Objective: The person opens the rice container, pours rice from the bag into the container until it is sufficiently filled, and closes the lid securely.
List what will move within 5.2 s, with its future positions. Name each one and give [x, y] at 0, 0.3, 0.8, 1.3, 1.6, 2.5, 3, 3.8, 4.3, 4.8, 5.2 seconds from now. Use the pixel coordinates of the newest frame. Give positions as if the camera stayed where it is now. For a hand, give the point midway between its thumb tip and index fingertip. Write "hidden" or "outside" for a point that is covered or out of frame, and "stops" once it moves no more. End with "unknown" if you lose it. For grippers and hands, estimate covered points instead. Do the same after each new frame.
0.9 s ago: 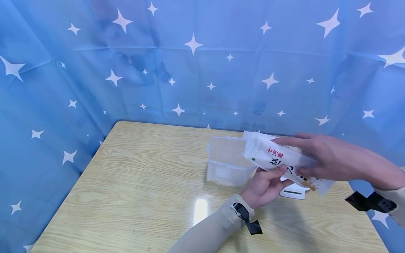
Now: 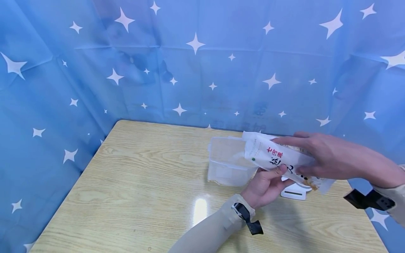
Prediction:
right hand: [290, 158] [291, 158] [290, 156] [290, 156] [289, 155] [292, 156] [292, 155] [293, 157] [294, 156] [294, 158] [299, 157]

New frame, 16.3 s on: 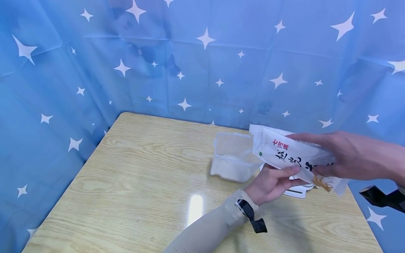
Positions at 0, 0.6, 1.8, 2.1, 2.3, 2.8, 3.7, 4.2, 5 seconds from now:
white printed rice bag: [297, 157] [295, 157] [291, 153] stops
left hand: [305, 160] [303, 159] [300, 155] [300, 155] [301, 155] [300, 152] [298, 152] [298, 152] [302, 152]
right hand: [306, 155] [304, 154] [307, 151] [306, 151] [306, 151] [303, 150] [302, 147] [303, 148] [306, 148]

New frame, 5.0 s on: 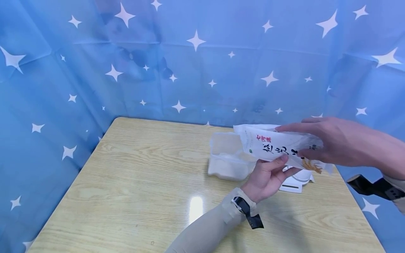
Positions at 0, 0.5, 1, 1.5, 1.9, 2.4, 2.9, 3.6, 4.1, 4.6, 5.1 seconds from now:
right hand: [297, 144] [295, 143] [293, 143] [292, 142] [293, 141] [291, 140] [290, 141] [291, 137] [311, 131] [325, 140] [320, 138]

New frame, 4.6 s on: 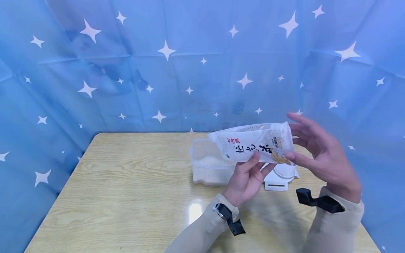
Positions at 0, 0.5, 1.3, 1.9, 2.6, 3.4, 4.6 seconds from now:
white printed rice bag: [253, 144] [252, 142] [250, 135] [249, 133] [247, 136] [236, 141] [233, 130]
left hand: [264, 147] [264, 146] [283, 169] [260, 163] [230, 136] [228, 139] [222, 133]
right hand: [293, 138] [288, 137] [285, 128] [285, 126] [276, 129] [256, 134] [256, 118]

